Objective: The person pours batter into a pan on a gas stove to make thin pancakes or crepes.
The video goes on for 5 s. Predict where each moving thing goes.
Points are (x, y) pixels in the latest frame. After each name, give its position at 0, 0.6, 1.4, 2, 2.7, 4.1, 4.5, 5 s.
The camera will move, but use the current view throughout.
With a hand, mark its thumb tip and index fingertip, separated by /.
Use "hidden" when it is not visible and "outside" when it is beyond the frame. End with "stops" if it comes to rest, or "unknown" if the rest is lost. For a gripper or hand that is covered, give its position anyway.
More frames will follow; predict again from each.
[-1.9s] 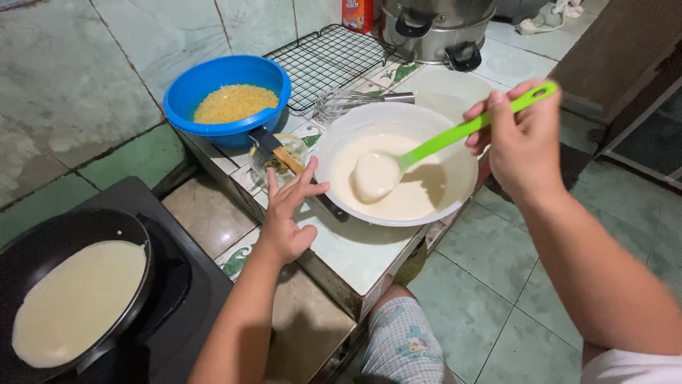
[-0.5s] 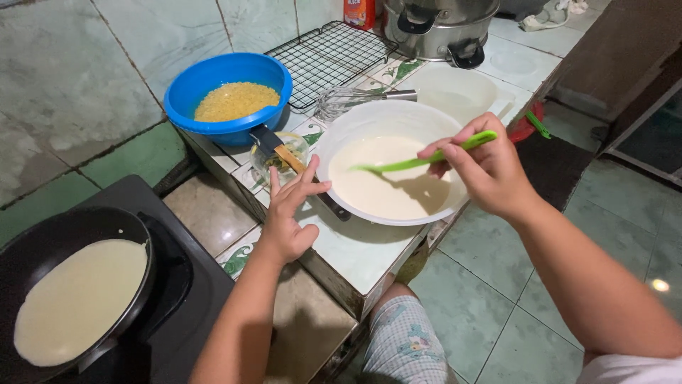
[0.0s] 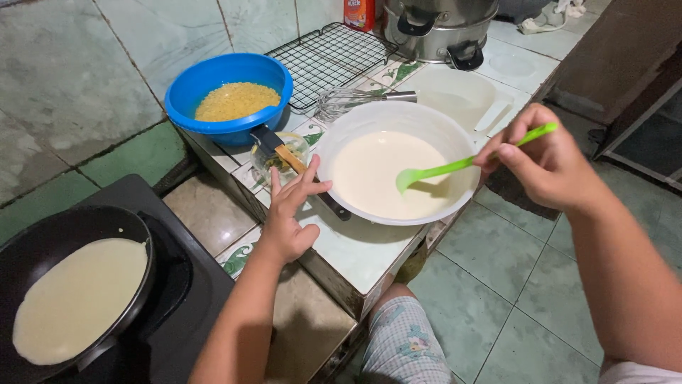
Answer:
green plastic ladle: (458, 165) (435, 130) (455, 142) (449, 136) (436, 145) (443, 170) (445, 172) (474, 162)
white plastic batter bowl: (396, 163) (396, 163) (396, 163) (396, 163) (396, 163) (391, 163) (390, 162) (362, 157)
left hand: (310, 228)/(328, 188) (310, 229)/(328, 190) (312, 228)/(330, 188) (312, 228)/(329, 189) (310, 226)/(329, 189) (289, 194)/(265, 160) (283, 185)/(249, 160) (282, 179)/(251, 160)
right hand: (502, 147)/(512, 141) (461, 111)/(476, 107) (525, 97)/(526, 102) (483, 146)/(510, 139) (491, 104)/(490, 109) (475, 157)/(481, 151) (467, 160)/(486, 150) (338, 126)/(345, 105)

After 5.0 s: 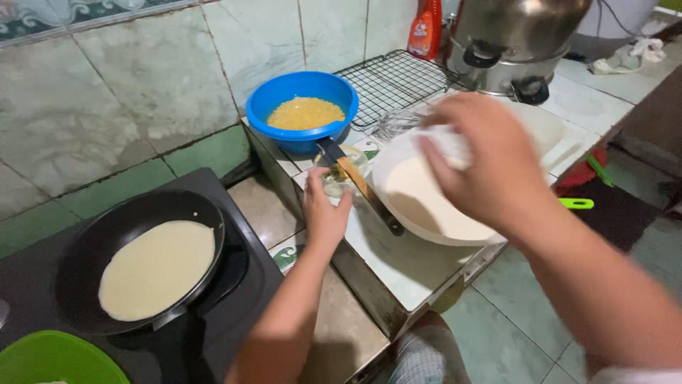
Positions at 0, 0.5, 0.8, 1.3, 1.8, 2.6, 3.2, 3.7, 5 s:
black-tipped spatula with wooden handle: (358, 182) (358, 182) (358, 182) (358, 182) (358, 182) (354, 177) (349, 180) (350, 176) (340, 165)
small glass cup with butter: (341, 172) (329, 168) (326, 168) (327, 171) (327, 166) (339, 172) (342, 162) (347, 150) (363, 132)
left hand: (349, 190)/(325, 169) (354, 198)/(322, 170) (355, 194)/(326, 172) (353, 191)/(321, 171) (349, 188)/(318, 184) (343, 195)/(310, 176) (335, 193)/(322, 171) (329, 177)/(344, 177) (299, 177)/(326, 166)
right hand: (426, 146)/(437, 129) (315, 141)/(312, 129) (309, 123)/(309, 123) (301, 122)/(299, 122) (333, 147)/(354, 135) (375, 224)/(364, 225) (372, 216)/(364, 203) (348, 207)/(355, 191) (484, 271)/(477, 259)

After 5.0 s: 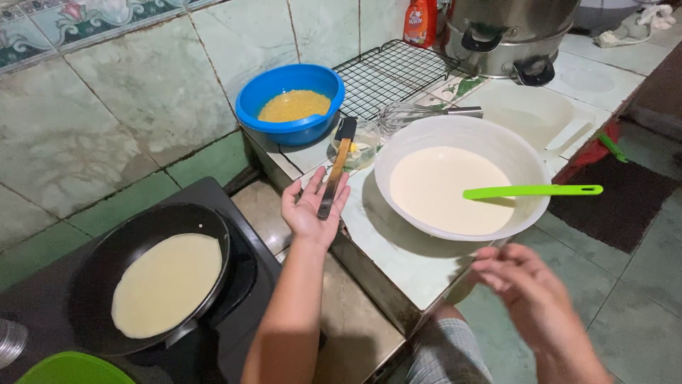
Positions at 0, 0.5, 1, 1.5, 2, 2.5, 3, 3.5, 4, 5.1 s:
white plastic batter bowl: (462, 178) (463, 182) (426, 191) (411, 190) stops
translucent plastic measuring jug: (527, 117) (527, 117) (527, 117) (527, 117) (527, 117) (527, 117) (522, 127) (541, 121) (536, 124) (530, 125)
black-tipped spatula with wooden handle: (338, 166) (335, 158) (332, 154) (334, 148) stops
left hand: (297, 182)/(324, 168) (306, 171)/(310, 160) (285, 169)/(308, 159) (292, 178)/(294, 158) (313, 195)/(307, 171) (367, 215)/(359, 187) stops
right hand: (493, 263)/(486, 251) (518, 223)/(526, 191) (485, 229)/(487, 192) (472, 226)/(479, 190) (607, 176)/(621, 168) (584, 122)/(604, 123) (581, 109)/(574, 118) (609, 80)/(604, 86) (596, 77)/(588, 82) (587, 87)/(583, 88)

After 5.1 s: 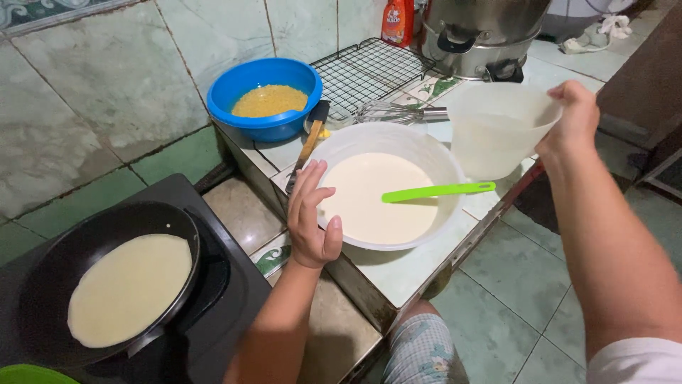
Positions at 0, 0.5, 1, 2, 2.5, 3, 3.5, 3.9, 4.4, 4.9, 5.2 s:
green plastic ladle: (425, 192) (425, 192) (432, 190) (447, 145) (428, 166) (415, 149) (404, 172) (451, 164) (406, 170) (430, 146) (398, 163)
left hand: (336, 216)/(330, 188) (334, 216)/(329, 189) (335, 216)/(332, 190) (335, 216)/(332, 191) (335, 216)/(332, 192) (333, 215)/(316, 186) (331, 215)/(325, 187) (331, 215)/(326, 189) stops
right hand: (555, 91)/(551, 92) (547, 114)/(540, 119) (471, 184)/(483, 178) (478, 109)/(477, 108) (483, 113)/(479, 119) (460, 144)/(467, 134) (436, 151)/(445, 142) (480, 125)/(490, 116) (438, 129)/(447, 122) (455, 110)/(468, 99) (425, 125)/(436, 115)

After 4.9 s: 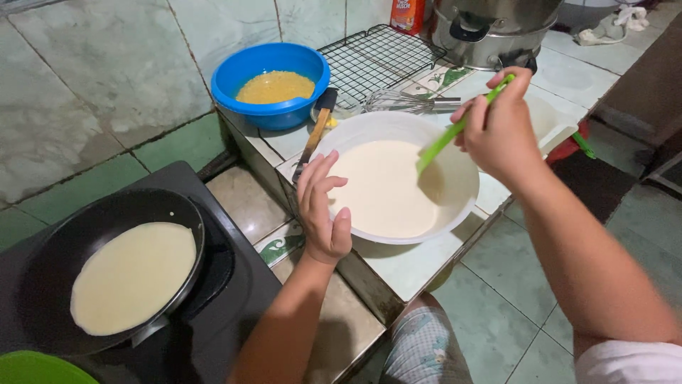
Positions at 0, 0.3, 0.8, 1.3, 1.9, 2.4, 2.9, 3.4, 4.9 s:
green plastic ladle: (448, 137) (415, 154) (439, 130) (445, 153) (432, 136) (432, 166) (438, 117) (434, 149) (417, 184)
black frying pan: (113, 271) (113, 271) (113, 271) (113, 271) (113, 271) (113, 271) (113, 271) (113, 271) (77, 280)
thin pale crepe: (133, 277) (133, 277) (133, 277) (133, 277) (133, 277) (133, 277) (133, 277) (133, 277) (107, 271)
left hand: (346, 207)/(341, 180) (344, 207)/(342, 183) (341, 209)/(341, 183) (342, 207)/(323, 174) (344, 206)/(325, 176) (346, 206)/(329, 175) (351, 204)/(331, 165) (396, 300)/(396, 282) (109, 380)/outside
right hand: (475, 100)/(489, 89) (444, 115)/(456, 104) (464, 95)/(474, 83) (467, 106)/(477, 96) (458, 109)/(467, 100) (483, 121)/(483, 120) (492, 89)/(506, 83) (486, 121)/(503, 115) (235, 243)/(231, 255)

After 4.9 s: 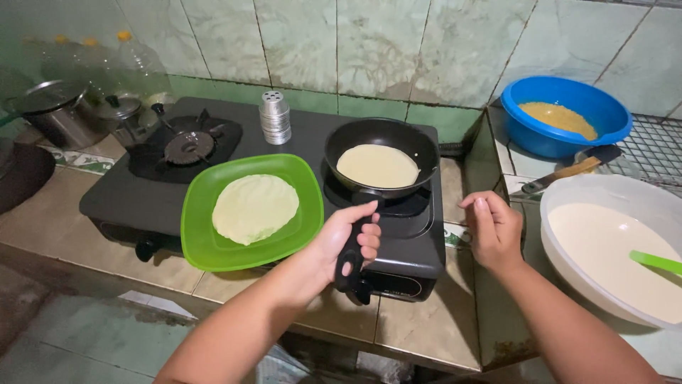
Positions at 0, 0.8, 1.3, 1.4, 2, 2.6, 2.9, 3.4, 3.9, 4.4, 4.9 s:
green plastic ladle: (663, 263) (663, 263) (663, 263) (663, 263) (663, 263) (663, 263) outside outside outside outside outside
black frying pan: (382, 157) (210, 133) (221, 177) (242, 197) (223, 100) (422, 188) (447, 204) (461, 209) (464, 218) (466, 223) (467, 223)
thin pale crepe: (377, 166) (208, 141) (238, 183) (244, 190) (271, 228) stops
left hand: (371, 208)/(371, 218) (202, 265)/(197, 267) (162, 291)/(145, 282) (169, 294)/(158, 285) (208, 248)/(188, 246) (374, 295)/(362, 304) (403, 299)/(386, 313) (413, 300)/(396, 310) (411, 308)/(398, 316) stops
right hand: (479, 200)/(464, 206) (477, 197)/(463, 204) (471, 196)/(458, 203) (471, 196)/(459, 203) (461, 216)/(461, 219) outside outside outside outside outside outside

